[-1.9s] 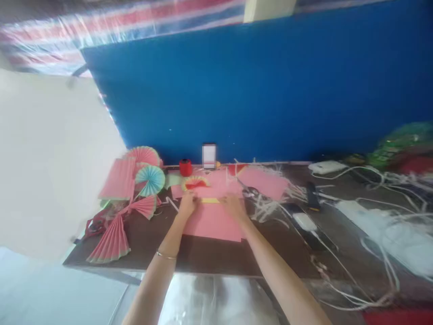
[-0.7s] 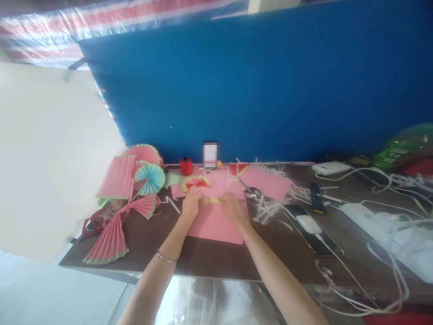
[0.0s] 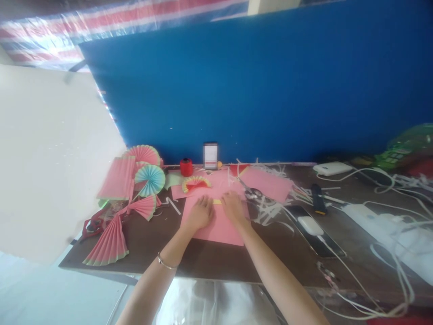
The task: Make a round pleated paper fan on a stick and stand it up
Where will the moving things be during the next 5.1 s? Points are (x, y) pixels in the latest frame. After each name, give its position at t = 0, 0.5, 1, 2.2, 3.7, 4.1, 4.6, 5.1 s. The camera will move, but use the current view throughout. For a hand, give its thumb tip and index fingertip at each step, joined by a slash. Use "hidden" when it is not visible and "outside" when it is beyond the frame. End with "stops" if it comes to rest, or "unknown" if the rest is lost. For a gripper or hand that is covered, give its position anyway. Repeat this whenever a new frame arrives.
left hand: (212, 209)/(213, 199) (209, 206)/(213, 203) (213, 199)/(215, 205) (216, 203)/(215, 211) (217, 204)/(216, 216) (220, 205)/(221, 215) (214, 201)/(215, 209) (205, 196)/(206, 200)
right hand: (222, 198)/(221, 201) (221, 204)/(217, 206) (222, 194)/(222, 191) (222, 194)/(225, 200) (219, 197)/(220, 201) (217, 199)/(223, 205) (231, 191)/(233, 196) (231, 192)/(233, 196)

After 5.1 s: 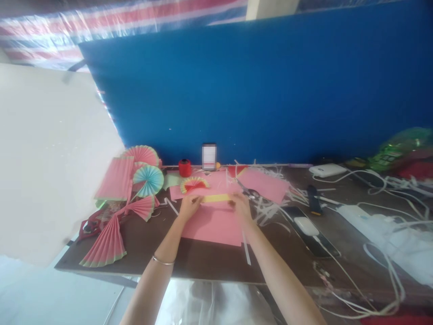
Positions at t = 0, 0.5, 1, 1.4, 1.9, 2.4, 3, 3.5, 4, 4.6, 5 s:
yellow folded paper strip: (216, 198) (214, 196) (212, 201) stops
left hand: (203, 196)/(204, 201) (199, 195)/(201, 195) (204, 198)/(207, 199) (208, 203)/(210, 203) (205, 202)/(206, 203) (197, 196)/(197, 197) (200, 202)/(201, 201) (199, 205)/(203, 207) (200, 204)/(207, 205) (201, 203)/(203, 205) (199, 201)/(198, 203)
right hand: (229, 193)/(231, 197) (228, 194)/(225, 194) (220, 201)/(216, 202) (217, 204)/(213, 205) (219, 201)/(216, 205) (223, 198)/(221, 200) (227, 199)/(223, 200) (217, 207)/(214, 208) (219, 205)/(215, 208) (217, 204)/(214, 206) (219, 201)/(221, 204)

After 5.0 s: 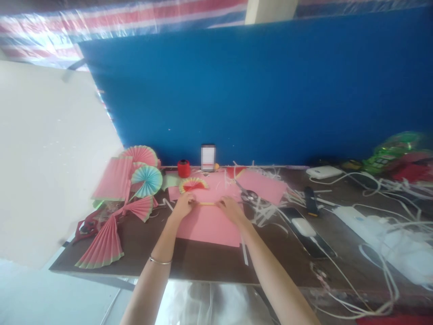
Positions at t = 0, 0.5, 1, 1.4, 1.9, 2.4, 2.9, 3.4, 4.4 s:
left hand: (197, 201)/(196, 204) (197, 201)/(194, 205) (197, 201)/(199, 200) (198, 203)/(203, 204) (202, 200)/(202, 201) (203, 196)/(199, 193) (202, 195)/(201, 196) (199, 193)/(200, 194) (192, 189)/(192, 188)
right hand: (218, 202)/(219, 205) (216, 200)/(219, 204) (216, 200)/(218, 199) (217, 200)/(216, 202) (216, 201)/(218, 206) (211, 203)/(215, 209) (210, 205)/(212, 210) (206, 204)/(206, 207) (208, 203)/(207, 201)

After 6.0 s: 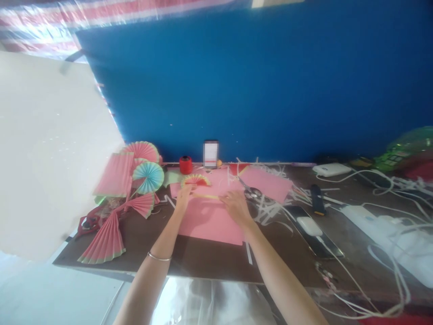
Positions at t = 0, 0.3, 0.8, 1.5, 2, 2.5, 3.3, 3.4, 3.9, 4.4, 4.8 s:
left hand: (196, 186)/(198, 188) (207, 206)/(212, 205) (204, 205)/(209, 205) (203, 202)/(202, 205) (203, 202)/(198, 205) (200, 201)/(196, 203) (198, 200)/(193, 204) (198, 200)/(193, 204) (197, 201)/(194, 203) (203, 205)/(207, 200) (214, 213)/(212, 200)
right hand: (223, 200)/(216, 200) (220, 204)/(217, 206) (214, 204)/(213, 208) (216, 202)/(215, 206) (215, 202)/(216, 204) (215, 200)/(216, 204) (215, 201)/(220, 205) (215, 201)/(220, 205) (218, 200)/(223, 204) (217, 201)/(223, 205) (221, 199)/(227, 204)

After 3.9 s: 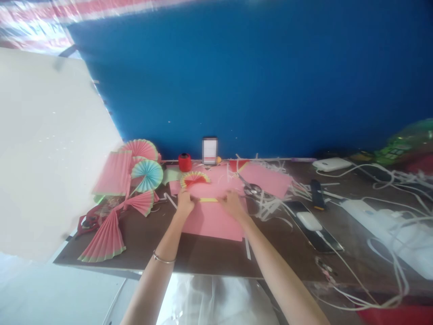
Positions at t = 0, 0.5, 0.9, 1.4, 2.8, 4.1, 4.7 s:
yellow folded paper strip: (208, 200) (211, 200) (211, 199) (214, 199) (209, 189) (208, 195) (210, 197)
left hand: (197, 198)/(193, 201) (202, 202)/(207, 197) (213, 210)/(212, 197) (213, 210)/(211, 197) unknown
right hand: (217, 197)/(222, 201) (216, 197)/(222, 201) (220, 196)/(227, 201) (222, 196)/(228, 200) (223, 194)/(226, 193) (216, 197)/(212, 198) (215, 198)/(212, 200)

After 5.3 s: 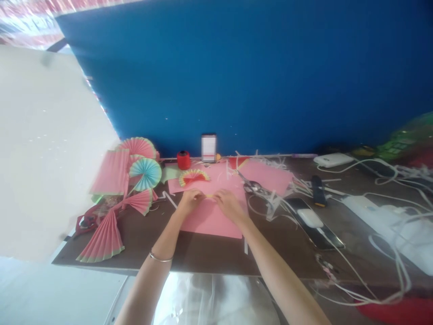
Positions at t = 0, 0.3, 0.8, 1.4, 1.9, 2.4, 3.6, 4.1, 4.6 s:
yellow folded paper strip: (209, 197) (209, 196) (207, 194) (204, 192) (203, 191) (202, 190) (200, 190) stops
left hand: (207, 198)/(204, 198) (204, 197)/(203, 195) (205, 189)/(203, 188) (204, 189)/(203, 188) (205, 189)/(203, 188) (206, 190)/(204, 188) (207, 192)/(205, 189) unknown
right hand: (215, 195)/(212, 199) (214, 195)/(210, 196) (209, 196)/(207, 197) (209, 194)/(210, 199) (209, 195)/(209, 198) (208, 195)/(209, 197) (209, 193)/(209, 198) (210, 192)/(212, 189) (208, 195)/(208, 200)

